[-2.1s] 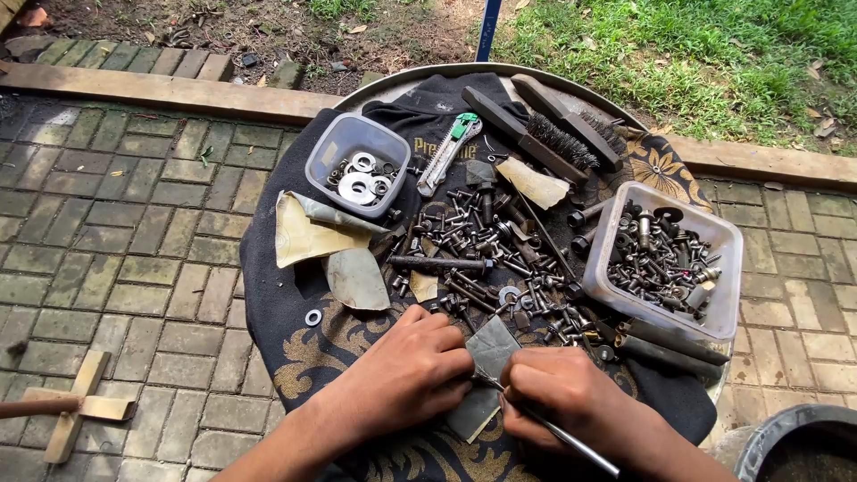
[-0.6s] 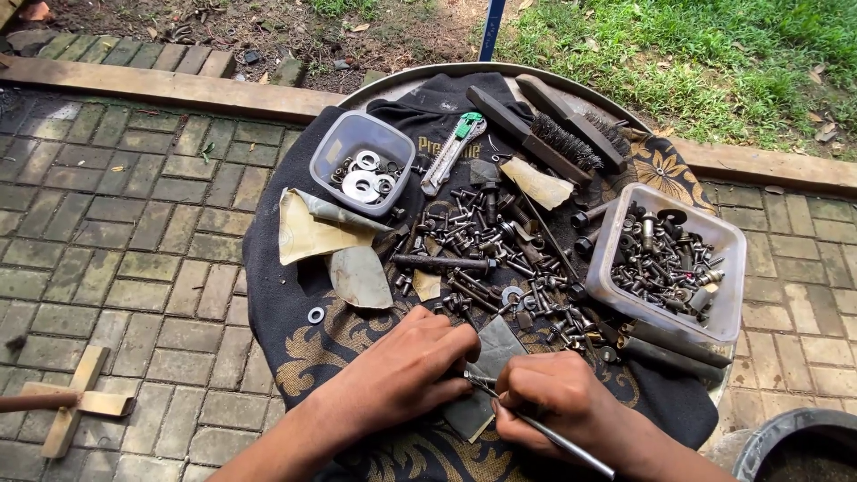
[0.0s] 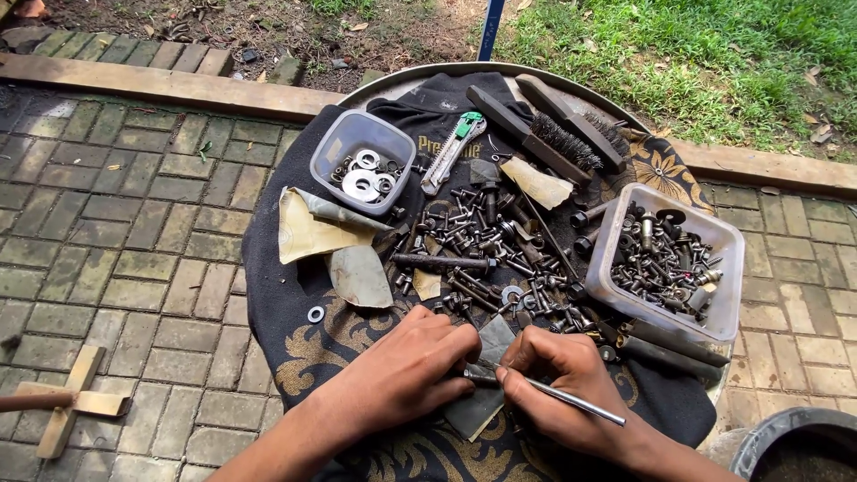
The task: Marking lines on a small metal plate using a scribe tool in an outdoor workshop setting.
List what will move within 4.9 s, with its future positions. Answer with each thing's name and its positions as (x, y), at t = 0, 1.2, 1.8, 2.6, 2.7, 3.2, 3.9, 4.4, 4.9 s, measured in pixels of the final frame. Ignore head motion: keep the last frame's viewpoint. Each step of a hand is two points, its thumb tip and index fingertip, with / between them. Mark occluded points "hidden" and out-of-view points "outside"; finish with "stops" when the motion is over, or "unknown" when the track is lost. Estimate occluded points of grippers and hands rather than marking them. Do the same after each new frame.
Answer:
thin metal scribe tool: (556, 394) (540, 413) (545, 412) (557, 415) (558, 411) (562, 404) (567, 414) (563, 417) (554, 428)
left hand: (467, 383)/(462, 363) (466, 387)/(456, 364) (468, 388)/(456, 363) (475, 385)/(451, 380) (475, 387)/(451, 377) (467, 381)/(461, 373) (465, 384)/(460, 379) (463, 381)/(456, 378) (463, 380)/(469, 372)
right hand: (495, 370)/(522, 387) (490, 373)/(506, 382) (495, 374)/(508, 378) (501, 403)/(519, 405) (502, 395)/(521, 400) (508, 394)/(535, 400) (508, 402)/(536, 406) (507, 407)/(535, 407) (500, 420)/(530, 418)

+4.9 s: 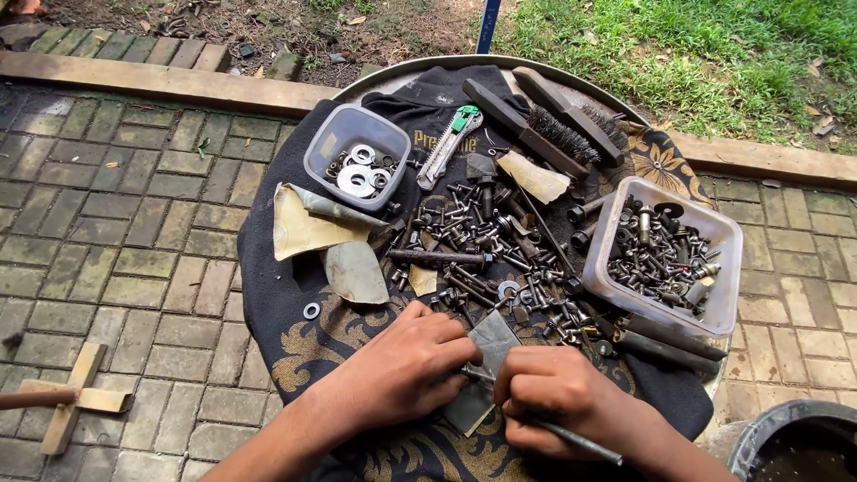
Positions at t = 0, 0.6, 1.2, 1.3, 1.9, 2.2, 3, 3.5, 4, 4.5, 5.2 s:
thin metal scribe tool: (549, 424) (549, 415) (544, 422) (542, 430) (543, 430) (544, 432) (540, 433) (546, 426) (547, 418) (549, 411) (552, 406)
right hand: (495, 416)/(525, 414) (490, 391)/(484, 371) (487, 393)/(488, 391) (486, 402)/(487, 400) (485, 403)/(491, 403) (488, 404)/(493, 407) (508, 398)/(483, 402) (494, 403)/(489, 394) (500, 397)/(499, 397) (504, 391)/(505, 390) (500, 379)/(503, 377)

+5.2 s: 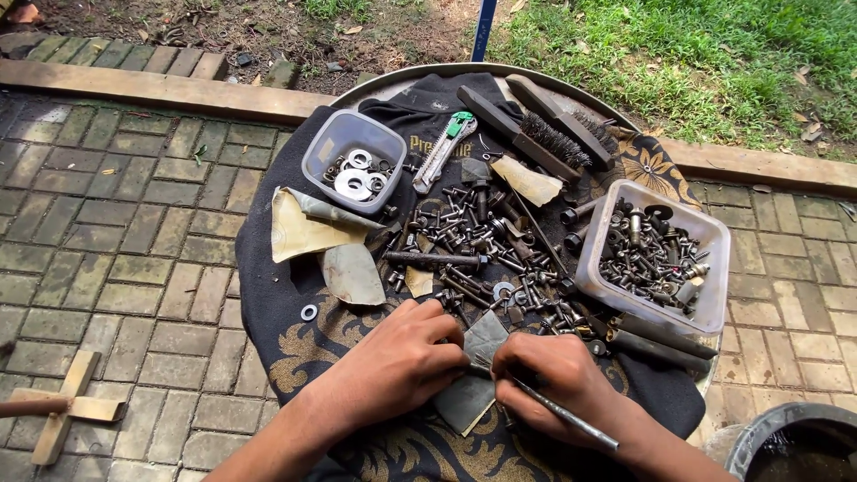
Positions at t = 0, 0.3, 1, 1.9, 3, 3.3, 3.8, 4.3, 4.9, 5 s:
left hand: (463, 367)/(455, 366) (464, 367)/(453, 368) (457, 372)/(464, 351) (461, 372)/(461, 357) (466, 365)/(444, 369) (467, 363)/(443, 367) (466, 359)/(439, 366) (462, 360)/(442, 362) (457, 351)/(451, 354) (457, 352)/(450, 355)
right hand: (496, 377)/(499, 375) (487, 380)/(490, 379) (485, 383)/(496, 376) (488, 390)/(508, 391) (497, 379)/(527, 387) (489, 369)/(527, 385) (487, 371)/(522, 387) (494, 366)/(533, 385) (492, 360)/(525, 380) (485, 366)/(516, 384)

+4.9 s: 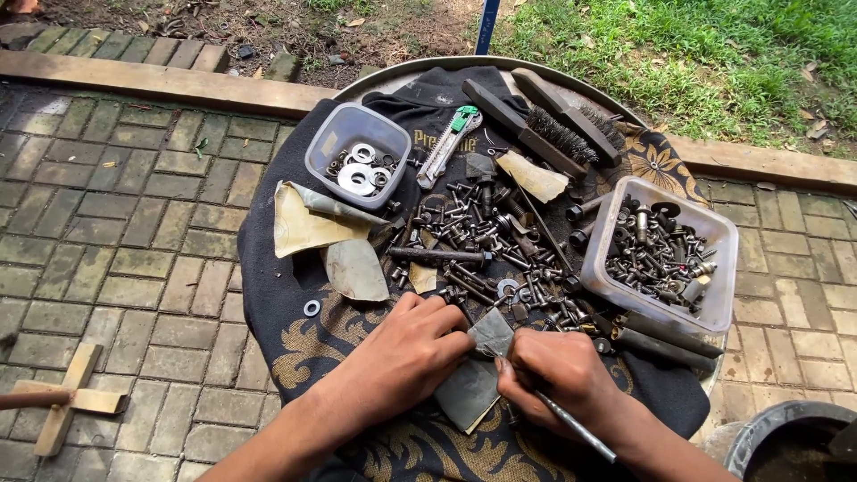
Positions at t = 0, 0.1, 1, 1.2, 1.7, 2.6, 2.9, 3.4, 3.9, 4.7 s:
thin metal scribe tool: (552, 406) (542, 411) (541, 416) (531, 418) (532, 422) (545, 395) (544, 395) (542, 403) (535, 406) (535, 382)
left hand: (460, 348)/(454, 352) (461, 349)/(454, 353) (472, 363)/(464, 352) (471, 364)/(462, 353) (472, 364)/(463, 353) (474, 365)/(455, 361) (473, 365)/(456, 363) (473, 365)/(478, 355) (474, 360)/(456, 364) (460, 362)/(453, 363)
right hand: (496, 358)/(530, 379) (489, 363)/(520, 382) (488, 370)/(521, 388) (485, 370)/(516, 387) (495, 384)/(515, 399) (492, 372)/(514, 385) (490, 373)/(505, 381) (489, 365)/(505, 378) (487, 368)/(503, 380) (490, 365)/(502, 373)

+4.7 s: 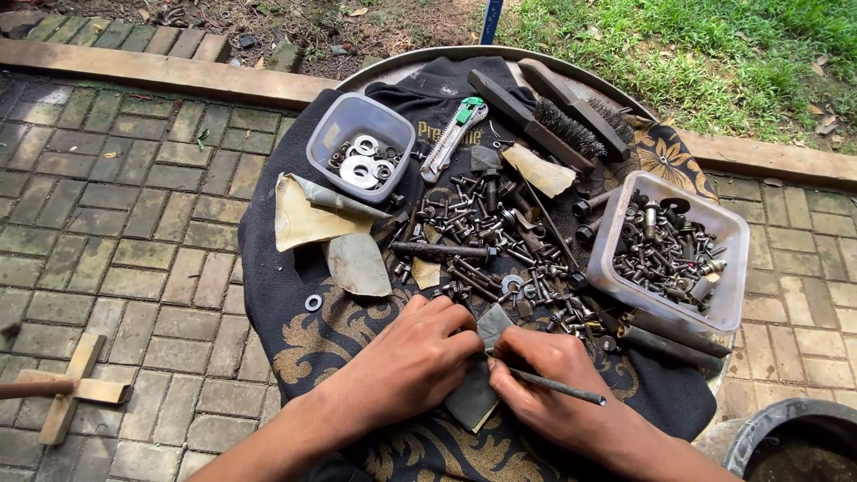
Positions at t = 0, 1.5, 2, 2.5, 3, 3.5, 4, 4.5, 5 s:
thin metal scribe tool: (541, 380) (543, 391) (542, 391) (541, 392) (563, 390) (549, 405) (550, 410) (556, 413) (580, 387)
right hand: (495, 363)/(507, 370) (495, 358)/(507, 370) (494, 363)/(508, 376) (494, 362)/(508, 373) (499, 357)/(509, 351) (500, 374)/(513, 378) (499, 374)/(516, 381) (507, 381)/(513, 387) (527, 366)/(528, 354)

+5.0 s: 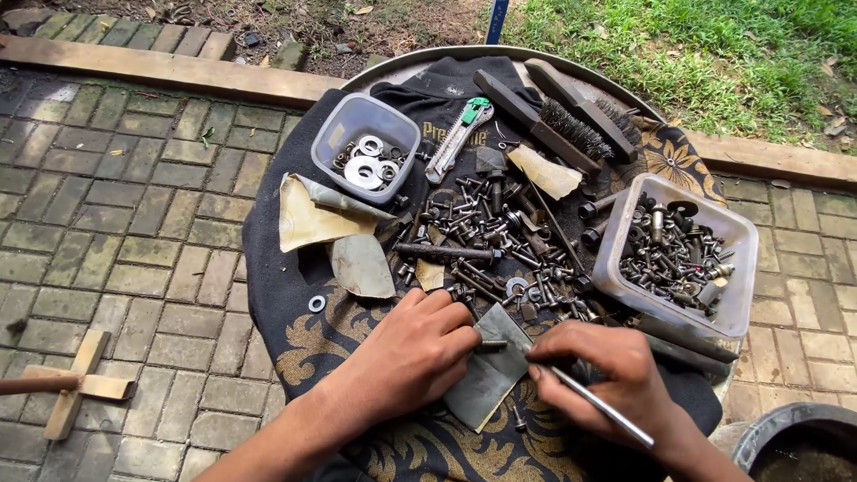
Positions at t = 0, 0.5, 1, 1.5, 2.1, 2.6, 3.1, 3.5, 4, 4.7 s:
thin metal scribe tool: (584, 392) (559, 396) (566, 409) (563, 408) (565, 410) (568, 416) (560, 405) (551, 419) stops
left hand: (467, 353)/(456, 351) (461, 344)/(464, 344) (461, 344)/(465, 344) (464, 346)/(464, 348) (466, 355)/(465, 352) (463, 349)/(483, 341) (466, 352)/(485, 339) stops
right hand: (530, 370)/(531, 358) (515, 374)/(528, 376) (525, 380)/(542, 388) (521, 381)/(535, 385) (524, 380)/(536, 384) (518, 387)/(533, 395) (507, 384)/(516, 380) (502, 395)/(514, 390) (499, 395)/(509, 389) (500, 393)/(516, 390)

